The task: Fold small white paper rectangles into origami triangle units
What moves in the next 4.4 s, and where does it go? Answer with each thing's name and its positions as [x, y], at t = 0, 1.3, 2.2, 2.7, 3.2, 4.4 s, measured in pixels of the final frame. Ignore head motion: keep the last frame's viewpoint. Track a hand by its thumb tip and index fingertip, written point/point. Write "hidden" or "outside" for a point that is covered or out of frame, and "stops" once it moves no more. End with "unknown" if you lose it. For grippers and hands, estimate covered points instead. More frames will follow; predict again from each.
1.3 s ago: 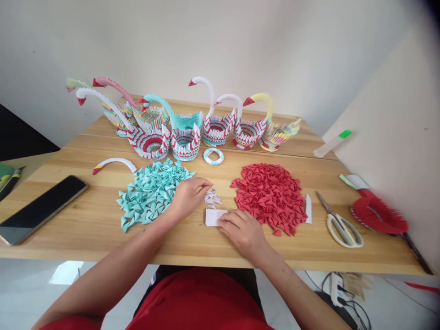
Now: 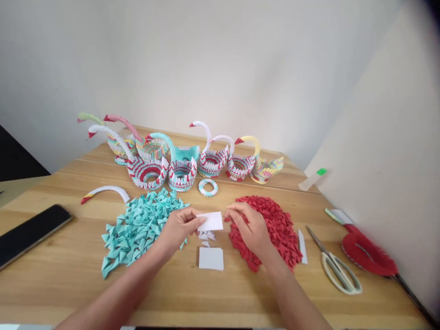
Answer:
left hand: [209, 218]/[204, 223] [216, 224]/[210, 224] [211, 222]/[209, 224] [211, 221]/[207, 228] [204, 212]/[199, 222] [211, 229]/[213, 238]
right hand: [229, 214]/[222, 211] [219, 221]/[217, 218] [216, 224]/[211, 212] [214, 225]/[209, 212] [220, 220]/[215, 209] [218, 225]/[218, 229]

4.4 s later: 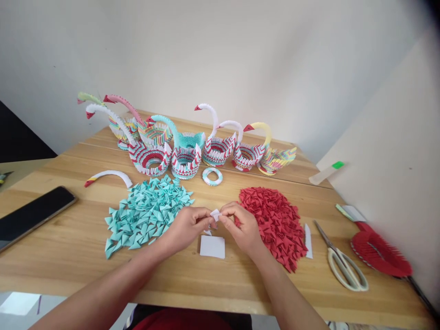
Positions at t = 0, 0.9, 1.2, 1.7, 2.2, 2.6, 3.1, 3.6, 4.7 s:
left hand: [213, 220]/[215, 229] [219, 217]/[219, 222] [218, 216]/[216, 218] [216, 222]/[215, 225] [216, 221]/[214, 229] [215, 221]/[207, 231] [217, 217]/[212, 230] [216, 212]/[214, 211] [212, 211]/[212, 221]
right hand: [221, 216]/[221, 220] [222, 213]/[219, 213] [221, 215]/[221, 216] [221, 215]/[220, 218] [223, 213]/[222, 219] [217, 218]/[218, 221] [222, 213]/[218, 216] [225, 213]/[221, 202] [223, 212]/[219, 214]

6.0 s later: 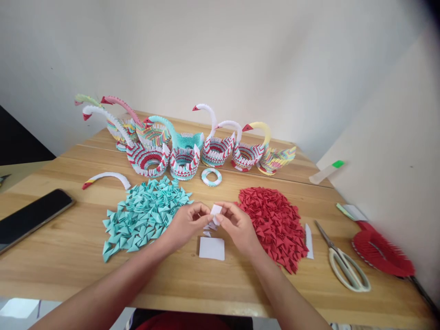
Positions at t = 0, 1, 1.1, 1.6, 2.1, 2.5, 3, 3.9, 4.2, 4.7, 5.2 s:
small white paper sheet: [216, 212] [210, 222] [210, 222] [210, 221] [212, 219] [213, 220] [212, 222] [213, 211] [214, 210] [213, 209] [221, 220]
right hand: [216, 215]/[214, 206] [221, 218]/[215, 220] [222, 219]/[213, 222] [220, 222]/[210, 222] [216, 213]/[215, 215] [216, 213]/[215, 216] [214, 215]/[215, 218] [219, 212]/[214, 213] [217, 214]/[218, 219] [219, 213]/[219, 220] [220, 211]/[222, 224]

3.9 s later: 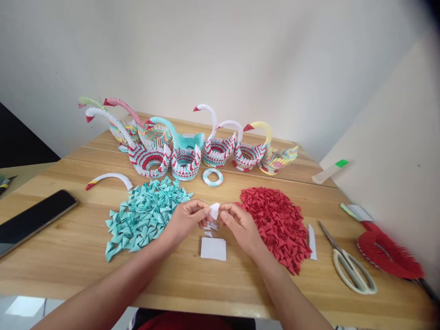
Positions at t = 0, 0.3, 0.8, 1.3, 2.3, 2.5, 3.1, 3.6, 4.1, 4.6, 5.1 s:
small white paper sheet: [214, 211] [215, 210] [215, 209] [222, 220] [213, 215] [213, 216] [214, 216] [213, 214] [212, 220] stops
left hand: [213, 209]/[210, 216] [215, 215]/[211, 220] [214, 213]/[210, 220] [220, 224]/[215, 228] [214, 211]/[212, 219] [218, 214]/[212, 221] [218, 214]/[212, 222] [219, 215]/[212, 221] [216, 216]/[212, 226] [215, 222]/[217, 224] [214, 225]/[216, 225]
right hand: [220, 213]/[216, 213] [218, 215]/[219, 220] [220, 214]/[220, 220] [221, 211]/[223, 224] [221, 212]/[217, 216] [219, 213]/[220, 222] [220, 215]/[217, 218] [217, 216]/[218, 220] [224, 220]/[216, 221] [226, 221]/[217, 225] [226, 221]/[216, 225]

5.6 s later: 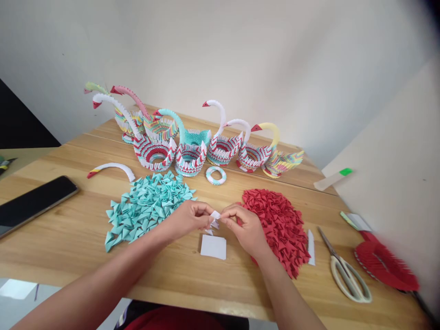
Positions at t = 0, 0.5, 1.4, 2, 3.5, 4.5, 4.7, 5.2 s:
small white paper sheet: [215, 216] [217, 214] [219, 217] [219, 217] [219, 220] [224, 221] stops
right hand: [222, 217]/[222, 221] [222, 217]/[223, 213] [223, 214]/[221, 219] [224, 214]/[222, 220] [222, 218]/[223, 225] [226, 213]/[229, 228] stops

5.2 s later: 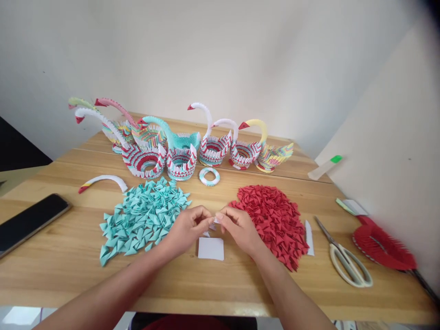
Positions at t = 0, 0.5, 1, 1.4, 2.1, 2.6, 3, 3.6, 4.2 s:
small white paper sheet: [216, 220] [218, 215] [216, 212] [216, 212] [211, 214] [211, 217] [212, 217] [207, 212] [207, 210]
right hand: [218, 213]/[222, 229] [216, 216]/[218, 225] [222, 210]/[223, 222] [221, 212]/[218, 215] [220, 217]/[211, 213] [217, 216]/[212, 216] [217, 217]/[213, 220] [217, 218]/[208, 216] [219, 216]/[211, 215]

